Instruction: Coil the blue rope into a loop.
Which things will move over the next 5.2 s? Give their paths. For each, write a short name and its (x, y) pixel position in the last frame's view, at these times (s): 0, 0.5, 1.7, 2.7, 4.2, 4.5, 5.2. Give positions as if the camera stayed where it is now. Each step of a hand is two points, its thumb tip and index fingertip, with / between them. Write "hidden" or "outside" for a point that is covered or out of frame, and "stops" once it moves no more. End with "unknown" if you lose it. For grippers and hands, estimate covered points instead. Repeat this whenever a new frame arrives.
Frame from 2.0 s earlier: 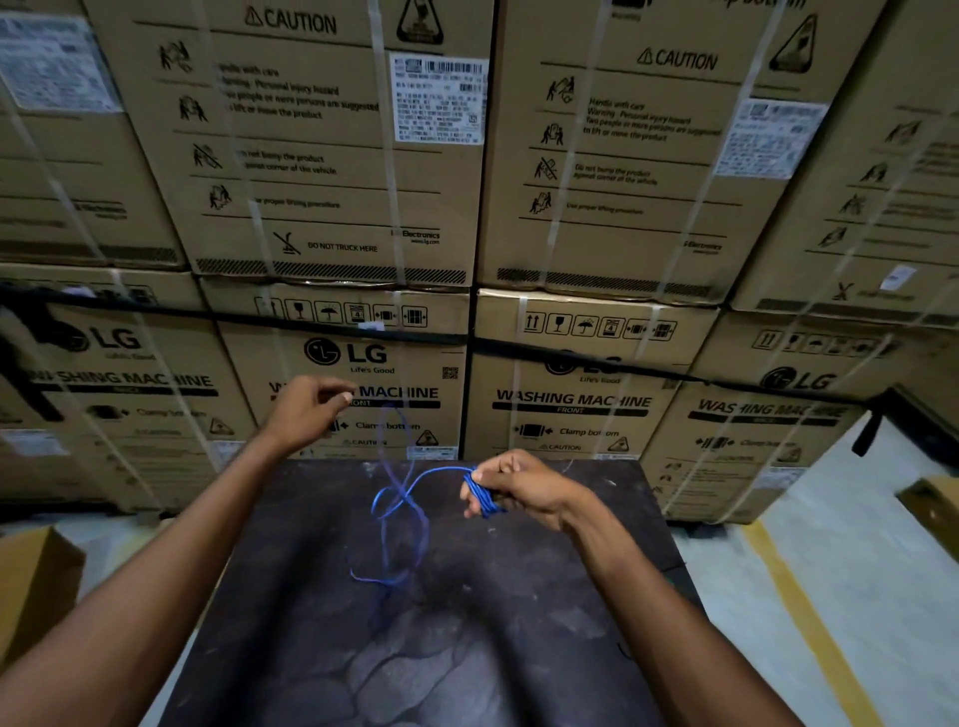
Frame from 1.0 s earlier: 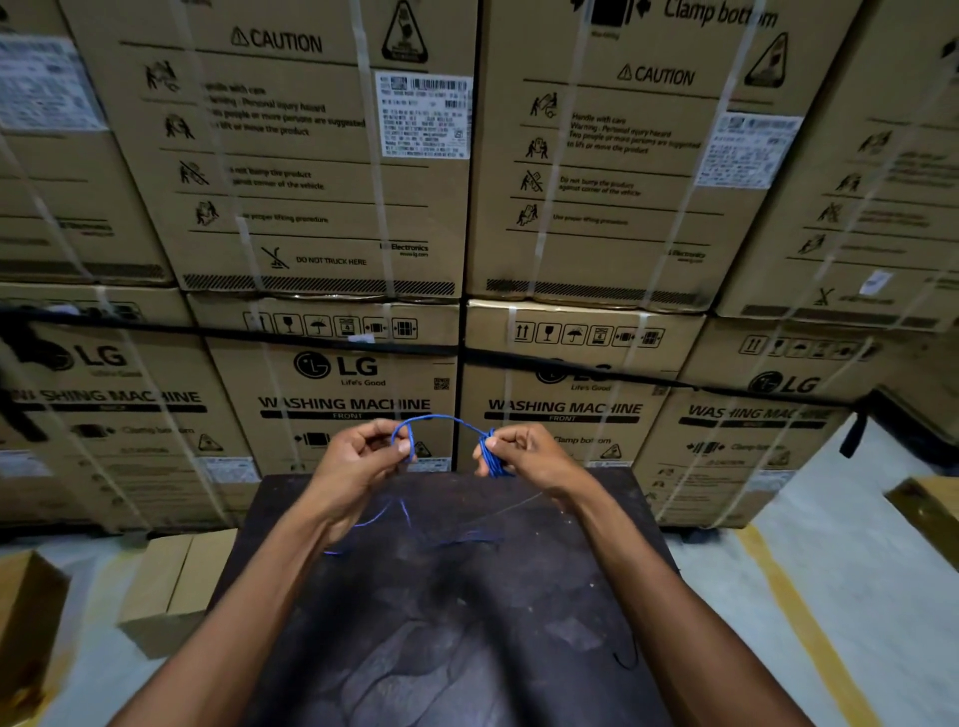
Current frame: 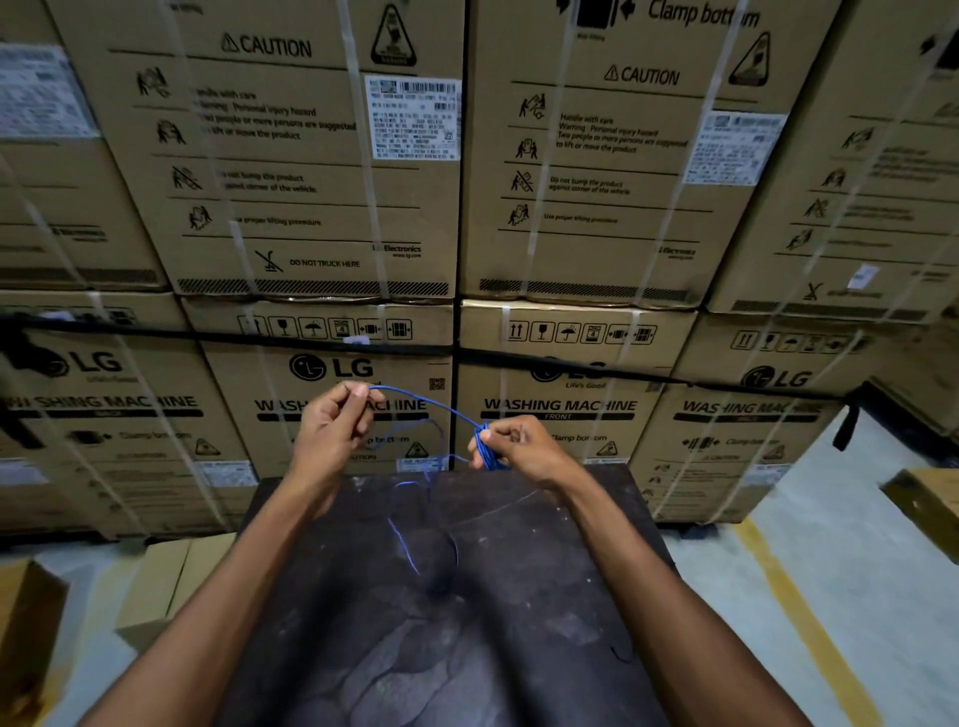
blue rope: (468, 447) (454, 436) (444, 407) (454, 395) (455, 350) (462, 303) (444, 363)
left hand: (364, 388)/(384, 402) (385, 405)/(398, 407) (418, 367)/(425, 380) (415, 343)/(412, 352) (424, 309)/(428, 324) (449, 372)/(465, 392) (421, 319)/(414, 318)
right hand: (483, 432)/(474, 450) (457, 419)/(432, 437) (442, 391)/(412, 409) (452, 385)/(421, 406) (460, 327)/(415, 340) (478, 281)/(439, 284) (448, 342)/(421, 366)

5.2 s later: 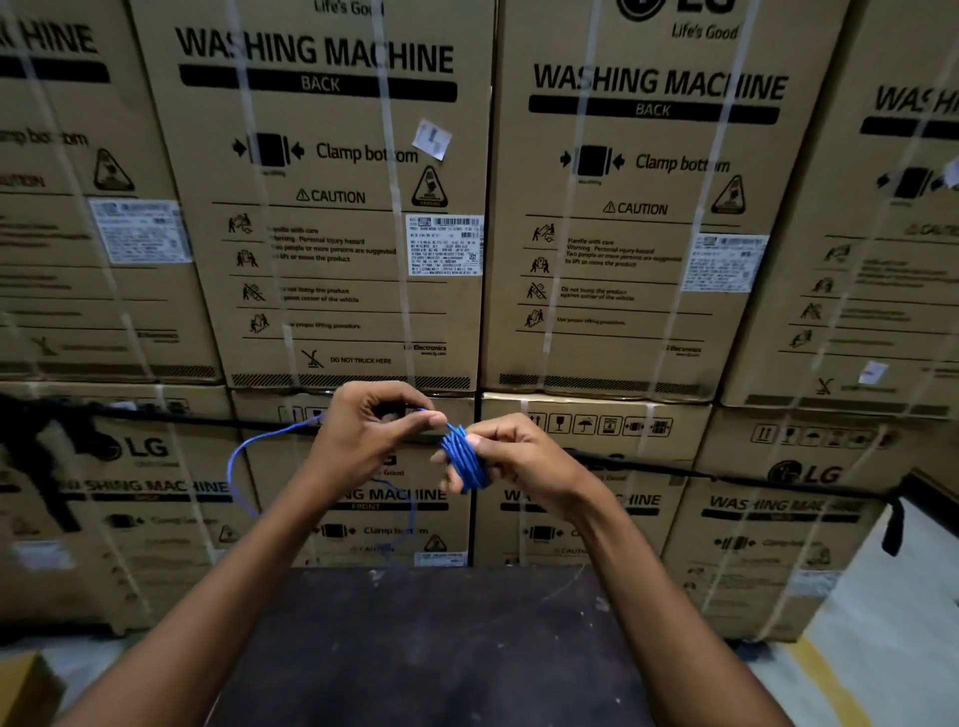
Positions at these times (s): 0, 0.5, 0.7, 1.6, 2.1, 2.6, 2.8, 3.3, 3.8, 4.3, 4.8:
blue rope: (463, 456) (479, 404) (490, 400) (503, 421) (505, 416) (472, 465) (466, 482) (478, 447) (497, 456) (470, 500) (493, 448)
left hand: (444, 418)/(439, 417) (460, 441)/(463, 472) (472, 471)/(472, 503) (444, 453)/(447, 482) (463, 495)/(455, 510) (453, 436)/(448, 431) (449, 415)/(447, 416) (472, 455)/(482, 461) (479, 501)/(465, 508) (462, 444)/(445, 442) (473, 491)/(487, 519)
right hand: (467, 438)/(443, 458) (493, 383)/(455, 380) (507, 383)/(473, 388) (513, 401)/(469, 406) (520, 397)/(490, 398) (479, 447)/(457, 467) (475, 455)/(446, 476) (485, 421)/(450, 434) (500, 434)/(477, 452) (473, 475)/(452, 506) (509, 429)/(474, 428)

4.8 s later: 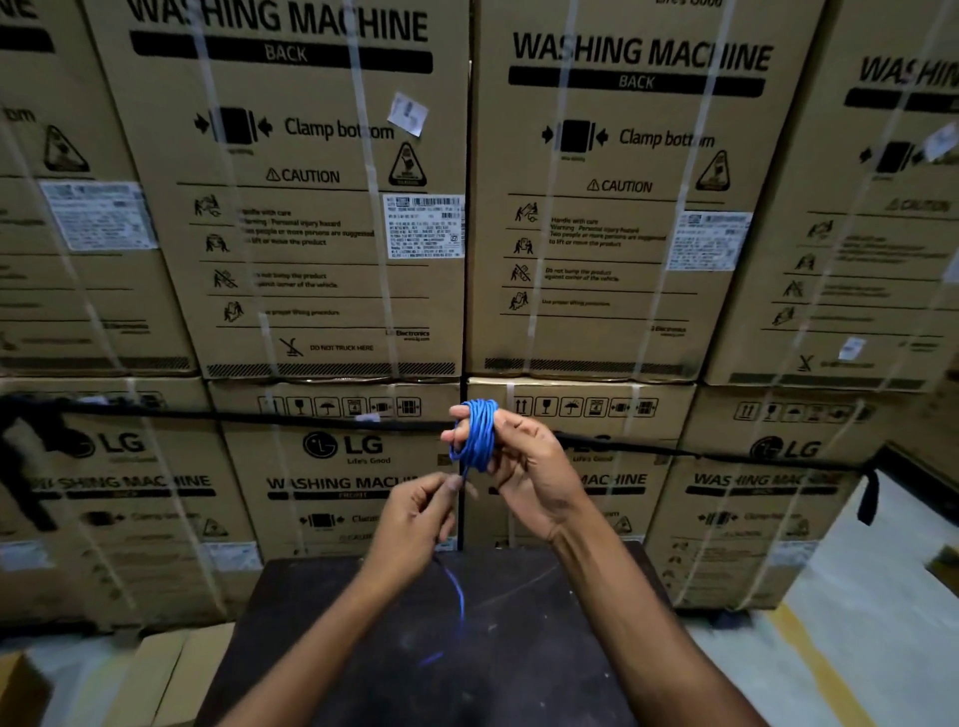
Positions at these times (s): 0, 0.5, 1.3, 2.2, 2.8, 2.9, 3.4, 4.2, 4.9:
blue rope: (477, 435) (470, 455) (468, 448) (486, 458) (477, 476) (477, 478) (476, 492) (417, 498) (393, 518)
left hand: (458, 479)/(473, 507) (449, 488)/(432, 491) (455, 445)/(456, 473) (454, 474)/(440, 485) (457, 429)/(452, 444) (457, 434)/(454, 444) (444, 465)/(456, 447) (392, 490)/(397, 459) (379, 511)/(376, 483)
right hand: (492, 415)/(457, 415) (477, 438)/(454, 447) (479, 428)/(435, 434) (492, 437)/(466, 448) (473, 451)/(458, 484) (468, 456)/(456, 485) (474, 470)/(461, 493) (431, 452)/(397, 499) (404, 506)/(392, 492)

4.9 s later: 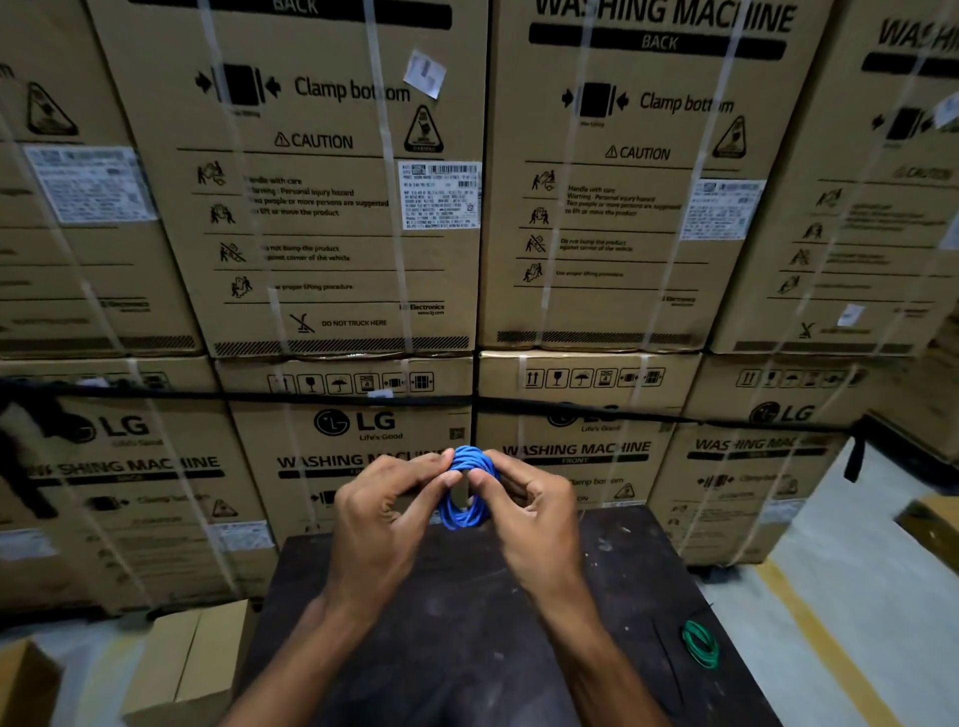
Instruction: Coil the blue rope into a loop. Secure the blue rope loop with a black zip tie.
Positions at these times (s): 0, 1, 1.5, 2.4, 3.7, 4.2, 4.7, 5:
blue rope: (466, 486) (506, 522) (536, 515) (577, 496) (609, 615) (592, 644) (570, 688) (567, 694)
black zip tie: (668, 667) (668, 667) (668, 667) (668, 667) (656, 642) (648, 641) (606, 647) (607, 647)
left hand: (451, 479)/(445, 452) (510, 521)/(490, 521) (539, 509)/(536, 528) (579, 465)/(578, 501) (603, 602)/(610, 620) (583, 630)/(588, 653) (563, 674)/(568, 697) (560, 678)/(565, 704)
right hand: (473, 473)/(467, 459) (510, 498)/(502, 496) (540, 494)/(532, 489) (581, 487)/(572, 469) (657, 678)/(654, 671) (625, 684)/(629, 674) (623, 688)/(616, 687) (624, 689)/(629, 692)

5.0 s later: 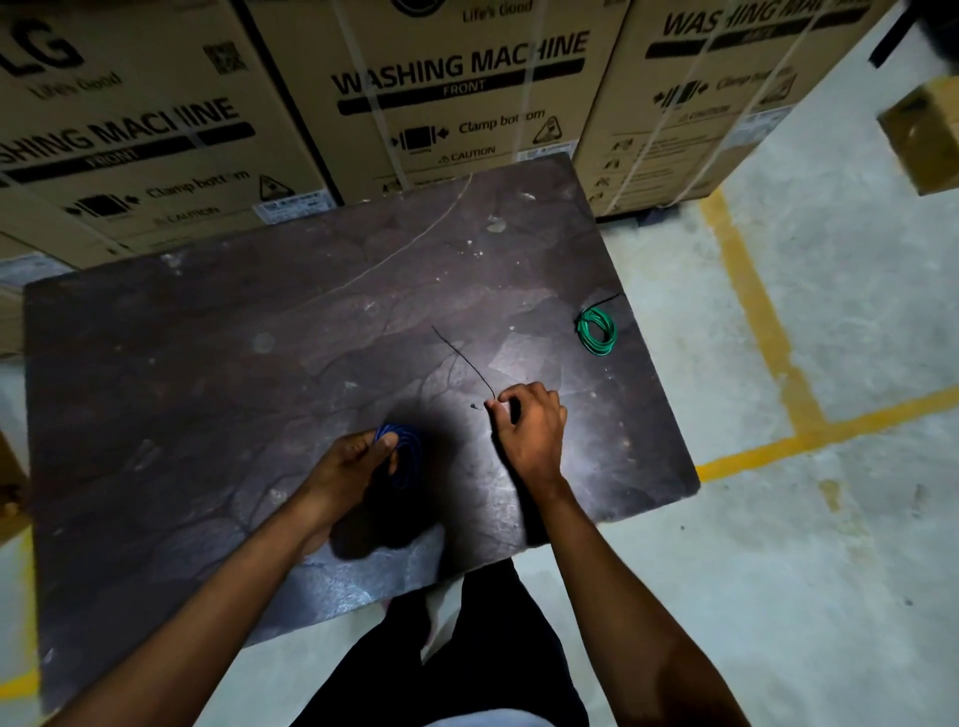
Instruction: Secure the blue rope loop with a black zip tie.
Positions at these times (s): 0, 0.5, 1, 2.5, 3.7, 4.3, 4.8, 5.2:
blue rope: (399, 451) (388, 466) (384, 439) outside (2, 409) outside (74, 365) (45, 388)
black zip tie: (474, 369) (473, 371) (451, 329) (101, 127) (124, 112) outside outside (128, 161)
left hand: (393, 433)/(393, 465) (385, 445)/(384, 478) (382, 417)/(377, 453) outside outside outside (14, 311)/(74, 380) outside/(19, 390)
right hand: (494, 403)/(501, 403) (489, 408)/(483, 408) (468, 359)/(463, 354) outside outside (113, 37)/(95, 8) (81, 158)/(80, 143) outside

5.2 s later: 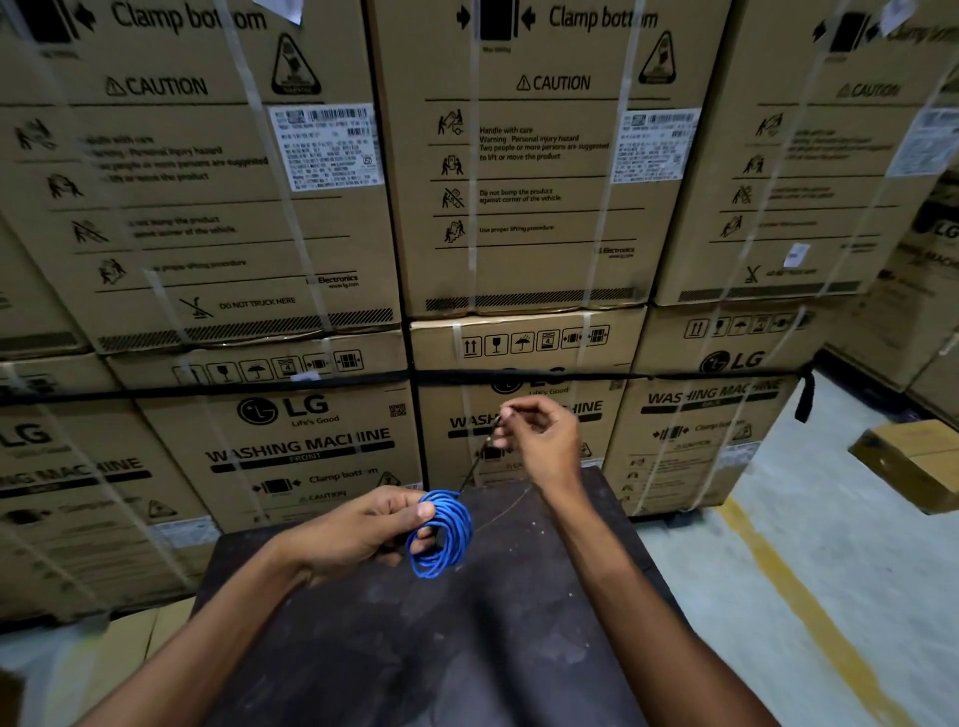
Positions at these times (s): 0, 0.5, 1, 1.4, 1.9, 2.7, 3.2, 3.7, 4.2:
blue rope: (441, 534) (450, 549) (455, 553) (451, 543) (447, 544) (446, 520) (443, 516) (444, 522) (454, 531)
black zip tie: (475, 466) (506, 448) (480, 469) (463, 485) (458, 591) (448, 571) (451, 578) (458, 523) (488, 479)
left hand: (439, 506)/(428, 535) (450, 520)/(434, 550) (452, 520)/(439, 552) (448, 514)/(439, 547) (454, 517)/(438, 548) (446, 495)/(441, 499) (444, 486)/(441, 496) (452, 491)/(442, 500) (457, 503)/(450, 515)
right hand: (507, 417)/(506, 412) (525, 408)/(527, 402) (506, 417)/(505, 415) (473, 448)/(472, 446) (450, 484)/(454, 483) (452, 477)/(452, 471) (462, 584)/(437, 559) (470, 522)/(461, 514) (494, 467)/(490, 465)

